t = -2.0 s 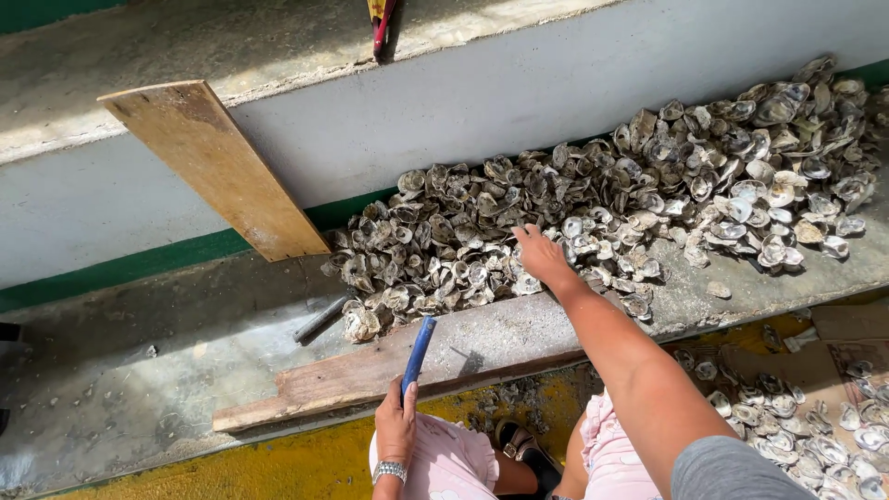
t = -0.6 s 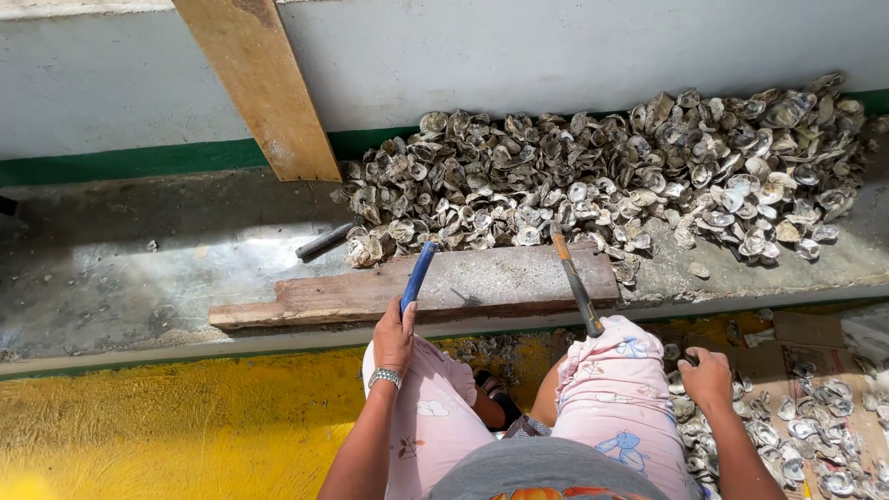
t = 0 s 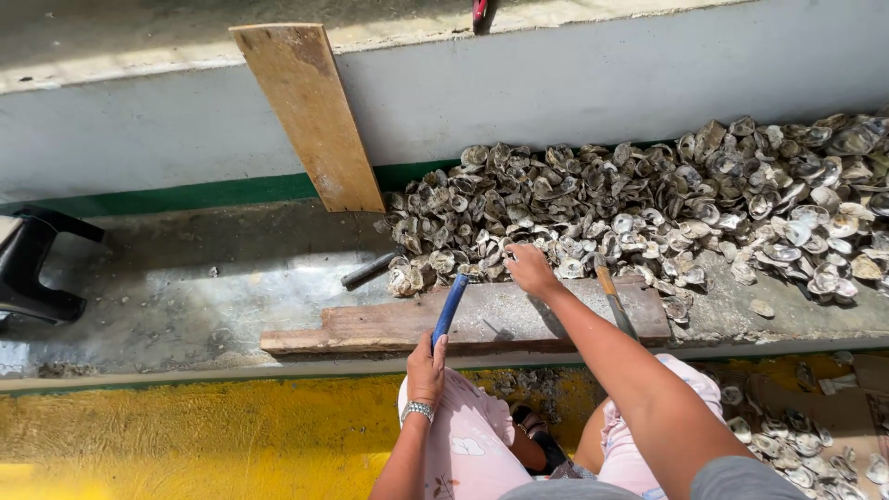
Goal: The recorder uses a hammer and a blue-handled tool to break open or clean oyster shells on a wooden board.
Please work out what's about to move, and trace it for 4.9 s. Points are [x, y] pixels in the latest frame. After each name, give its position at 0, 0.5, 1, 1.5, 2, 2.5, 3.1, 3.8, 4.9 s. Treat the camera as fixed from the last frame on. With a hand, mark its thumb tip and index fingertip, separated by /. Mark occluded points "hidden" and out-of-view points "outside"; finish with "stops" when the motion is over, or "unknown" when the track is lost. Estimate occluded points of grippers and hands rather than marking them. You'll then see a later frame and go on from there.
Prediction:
blue-handled tool: [449, 310] [452, 310] [487, 309] [517, 318] [518, 318] [510, 324] [493, 319] [453, 311] [487, 271]
hammer with orange and black handle: [614, 301] [614, 301] [614, 308] [611, 308] [575, 327] [596, 297] [610, 314] stops
small oval oyster shell: [510, 256] [535, 269] [537, 302] [537, 302] [537, 302] [537, 302] [665, 323] hidden hidden
left hand: [442, 335]/[437, 332] [446, 334]/[441, 330] [476, 334]/[481, 346] [508, 338]/[502, 339] [510, 338]/[503, 339] [495, 349]/[497, 357] [483, 353]/[487, 352] [453, 338]/[445, 333] [483, 292]/[470, 290]
right hand: [506, 260]/[506, 249] [514, 296]/[522, 280] [612, 329]/[628, 310] [611, 345]/[615, 326] [581, 360]/[584, 348] [583, 310]/[597, 295] [669, 326]/[668, 315] [681, 313]/[683, 311] [541, 209]/[544, 186]

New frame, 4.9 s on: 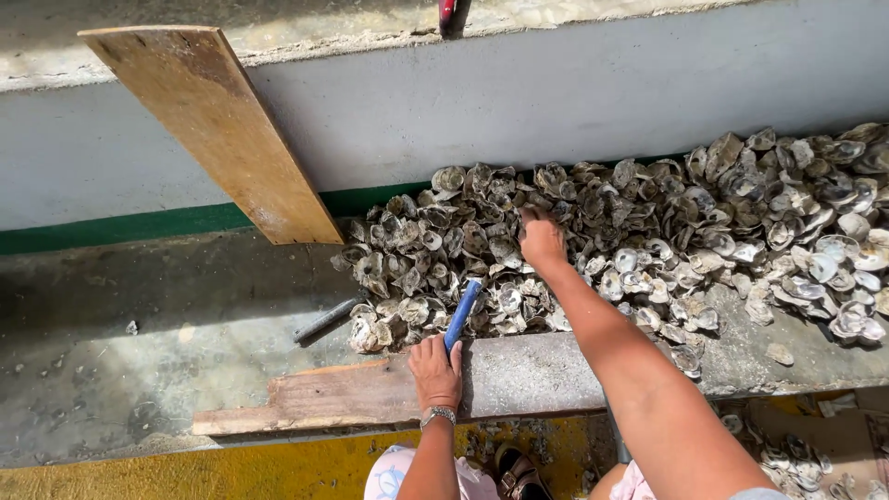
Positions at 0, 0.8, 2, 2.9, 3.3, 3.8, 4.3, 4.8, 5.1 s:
blue-handled tool: [461, 314] [461, 312] [463, 310] [461, 311] [461, 309] [463, 310] [463, 311] [464, 308] [441, 324]
gray-brown oyster shell: hidden hidden hidden hidden [539, 207] [570, 265] hidden hidden hidden
large white oyster shell: hidden hidden hidden hidden hidden hidden [547, 214] [574, 288] [714, 381]
left hand: [458, 341]/[443, 336] [460, 337]/[444, 336] [461, 337]/[445, 333] [459, 338]/[444, 335] [460, 337]/[444, 334] [461, 338]/[446, 335] [461, 337]/[446, 335] [462, 337]/[447, 335] [440, 352]/[432, 348]
right hand: [521, 232]/[523, 205] [475, 237]/[476, 224] [702, 315]/[699, 314] [554, 218]/[541, 188] [533, 217]/[539, 211] [576, 258]/[571, 255] [537, 239]/[540, 206] [584, 292]/[582, 305] [731, 391]/[743, 401]

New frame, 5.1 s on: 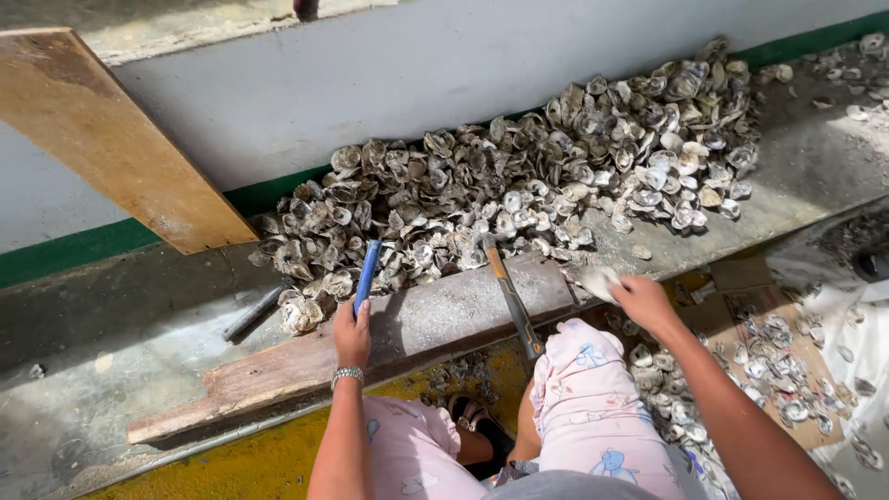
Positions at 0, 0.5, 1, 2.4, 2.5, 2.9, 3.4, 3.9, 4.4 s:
blue-handled tool: [365, 276] [346, 289] [370, 279] [375, 279] stops
gray and white oyster shell: hidden hidden hidden [436, 215] [434, 213] [601, 283] hidden hidden hidden
left hand: [367, 301]/[360, 300] [353, 315]/[354, 320] [375, 304]/[364, 307] [377, 301]/[366, 312] stops
right hand: [609, 286]/[621, 293] [655, 356]/[666, 343] [511, 277]/[511, 274] [439, 210]/[443, 200] [436, 212]/[440, 202] [601, 270]/[606, 260] [579, 270]/[580, 267] [441, 255]/[427, 241] [473, 214]/[470, 206]

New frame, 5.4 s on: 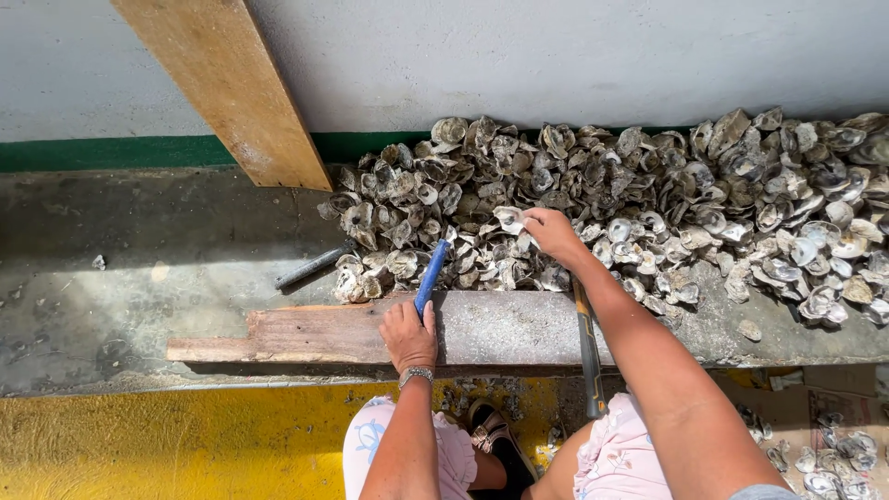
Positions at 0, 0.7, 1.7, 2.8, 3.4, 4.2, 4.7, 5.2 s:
blue-handled tool: [431, 276] [429, 278] [401, 327] [418, 335] [422, 340] [419, 338] [399, 333] [411, 343]
round pale oyster shell: hidden hidden hidden [550, 282] [505, 317] [712, 417] hidden hidden
left hand: [430, 303]/[414, 309] [425, 302]/[411, 306] [402, 370]/[394, 348] [410, 373]/[407, 352] [413, 381]/[411, 357] [407, 379]/[405, 356] [398, 379]/[394, 360] [404, 387]/[402, 368]
right hand: [523, 225]/[517, 225] [550, 273]/[542, 269] [673, 390]/[675, 379] [566, 293]/[561, 293] [524, 319]/[513, 315] [730, 423]/[729, 415] [630, 334]/[629, 329] [443, 263]/[435, 223]

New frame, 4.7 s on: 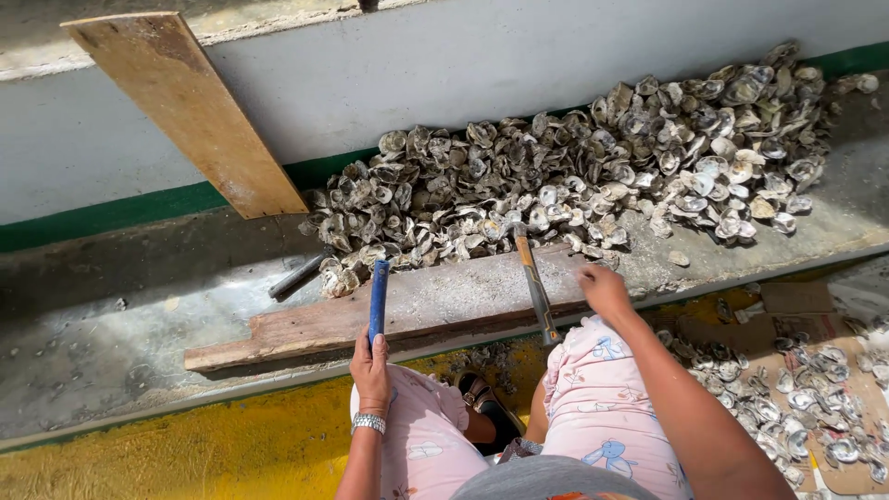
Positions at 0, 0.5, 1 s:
left hand: [382, 336]/[378, 324] [386, 337]/[384, 326] [389, 320]/[388, 314]
right hand: [578, 276]/[579, 274] [409, 244]/[396, 212] [380, 200]/[353, 199]

